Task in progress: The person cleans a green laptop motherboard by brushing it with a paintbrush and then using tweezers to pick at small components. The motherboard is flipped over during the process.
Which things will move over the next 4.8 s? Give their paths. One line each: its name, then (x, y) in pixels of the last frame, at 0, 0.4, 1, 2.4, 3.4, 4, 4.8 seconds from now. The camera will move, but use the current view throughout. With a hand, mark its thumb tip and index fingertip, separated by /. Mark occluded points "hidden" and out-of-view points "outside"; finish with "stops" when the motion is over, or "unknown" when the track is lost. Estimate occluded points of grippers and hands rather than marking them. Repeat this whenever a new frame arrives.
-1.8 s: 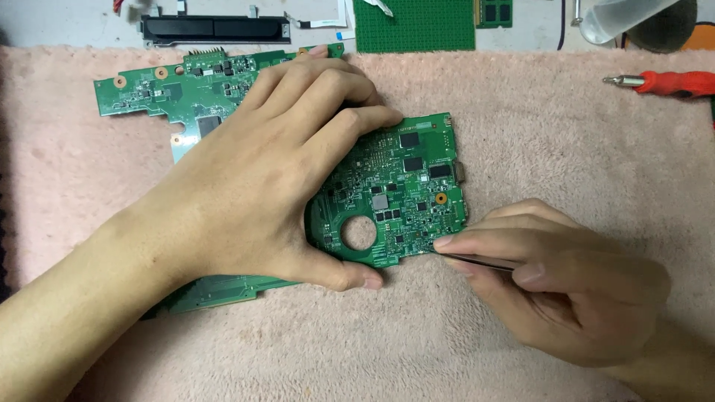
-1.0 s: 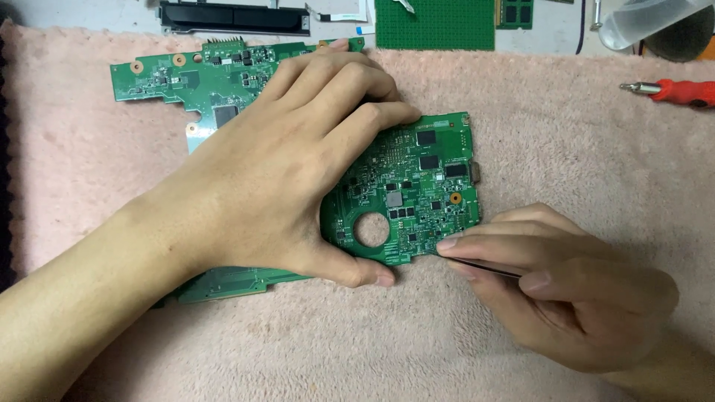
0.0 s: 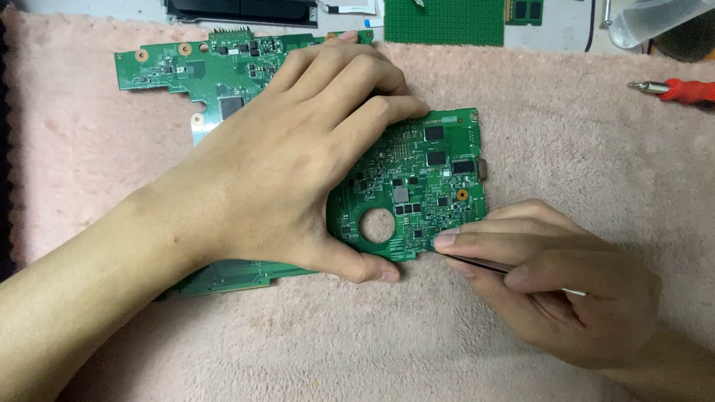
metal tweezers: (512, 271) (512, 274) (517, 262) (444, 210) (510, 252) (503, 270) (498, 260)
left hand: (401, 291)/(422, 110) (401, 293)/(419, 112) (400, 292)/(417, 113) (392, 291)/(420, 114) (394, 294)/(413, 115) (389, 294)/(407, 116) (396, 294)/(415, 114)
right hand: (460, 271)/(517, 292) (458, 270)/(503, 294) (458, 269)/(494, 267) (442, 215)/(442, 210) (447, 264)/(494, 238) (447, 278)/(481, 273) (448, 267)/(500, 258)

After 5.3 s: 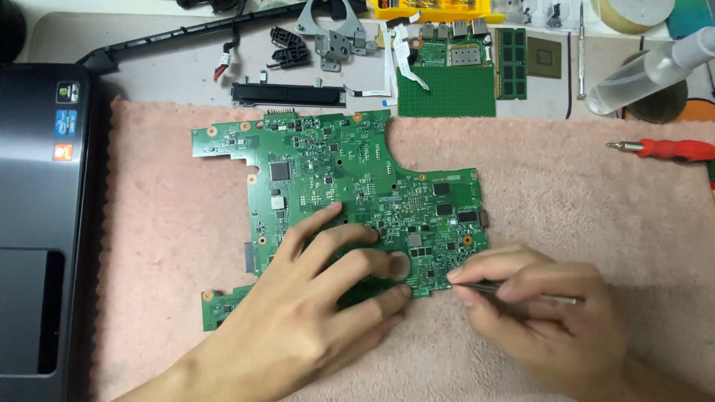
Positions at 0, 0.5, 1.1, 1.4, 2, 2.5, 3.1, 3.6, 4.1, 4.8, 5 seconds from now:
metal tweezers: (514, 291) (503, 305) (505, 306) (512, 304) (531, 297) (536, 297) (508, 307) (506, 306) stops
left hand: (400, 311)/(403, 294) (393, 313)/(392, 303) stops
right hand: (464, 301)/(513, 291) (454, 313)/(487, 317) (452, 308)/(491, 305) (459, 307)/(499, 304) (468, 295)/(509, 287) (471, 303)/(512, 288) (452, 309)/(489, 306) (448, 310)/(481, 308) (454, 310)/(481, 297) (447, 307)/(471, 300) (451, 306)/(477, 297)

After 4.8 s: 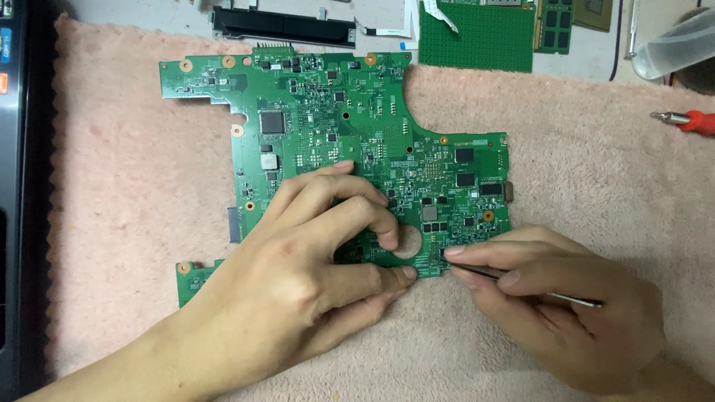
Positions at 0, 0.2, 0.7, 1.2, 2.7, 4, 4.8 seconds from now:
metal tweezers: (523, 284) (529, 284) (524, 280) (535, 277) (533, 281) (534, 277) (535, 273)
right hand: (460, 287)/(492, 282) (465, 286)/(501, 279) (463, 281)/(492, 277) (466, 271)/(511, 270) (468, 280)/(501, 276) (469, 271)/(510, 273) (469, 268)/(514, 269)

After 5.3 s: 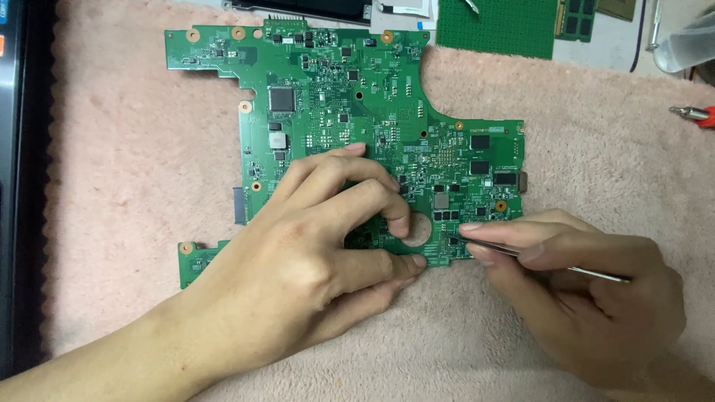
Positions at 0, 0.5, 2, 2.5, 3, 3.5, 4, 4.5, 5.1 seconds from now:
metal tweezers: (545, 260) (555, 260) (559, 262) (557, 261) (558, 261) (564, 258) (564, 257) (557, 258) (563, 260)
left hand: (414, 287)/(413, 276) (426, 285)/(433, 242) (421, 273)/(432, 244) (419, 271)/(433, 242) (422, 272)/(432, 242) (421, 272)/(432, 243) (422, 275)/(437, 239) stops
right hand: (478, 249)/(526, 256) (486, 251)/(533, 258) (488, 247)/(520, 280) (487, 255)/(533, 255) (486, 254)/(538, 252) (491, 246)/(539, 267) (495, 252)/(551, 250) (492, 247)/(538, 255) (494, 250)/(542, 256)

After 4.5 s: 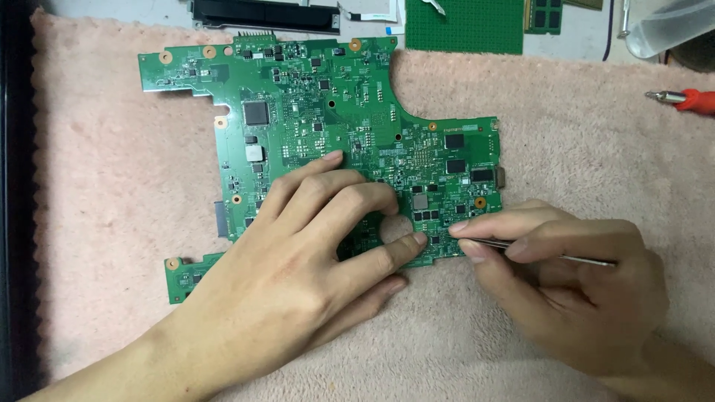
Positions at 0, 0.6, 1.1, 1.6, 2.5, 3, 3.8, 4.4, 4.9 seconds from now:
metal tweezers: (534, 251) (540, 252) (543, 253) (541, 252) (547, 252) (548, 252) (548, 250) (543, 257) (549, 267)
right hand: (472, 244)/(514, 249) (474, 247)/(518, 250) (475, 243)/(510, 276) (474, 242)/(511, 283) (474, 240)/(513, 285) (476, 242)/(511, 275) (476, 242)/(519, 254) (477, 254)/(512, 258) (479, 259)/(521, 263)

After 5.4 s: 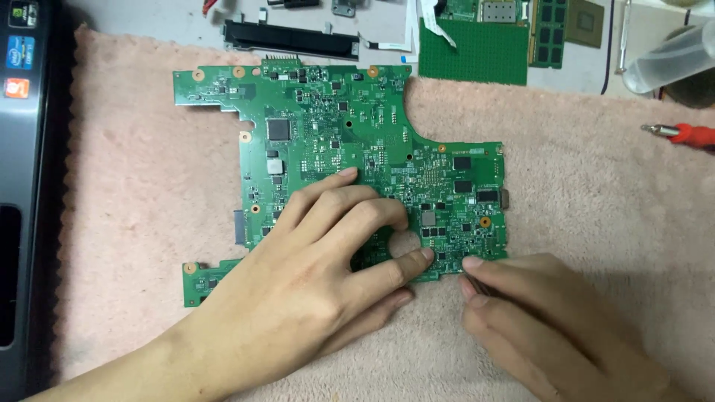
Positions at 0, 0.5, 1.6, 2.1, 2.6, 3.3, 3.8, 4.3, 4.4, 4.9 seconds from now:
metal tweezers: (503, 307) (496, 308) (498, 325) (535, 271) (556, 267) (545, 277) (548, 271) stops
right hand: (471, 333)/(457, 289) (476, 338)/(456, 290) (469, 328)/(463, 300) (485, 266)/(507, 272) (484, 263)/(512, 264) (476, 272)/(501, 281) (481, 266)/(503, 283) (481, 265)/(500, 281) (482, 265)/(504, 270) (483, 269)/(506, 276)

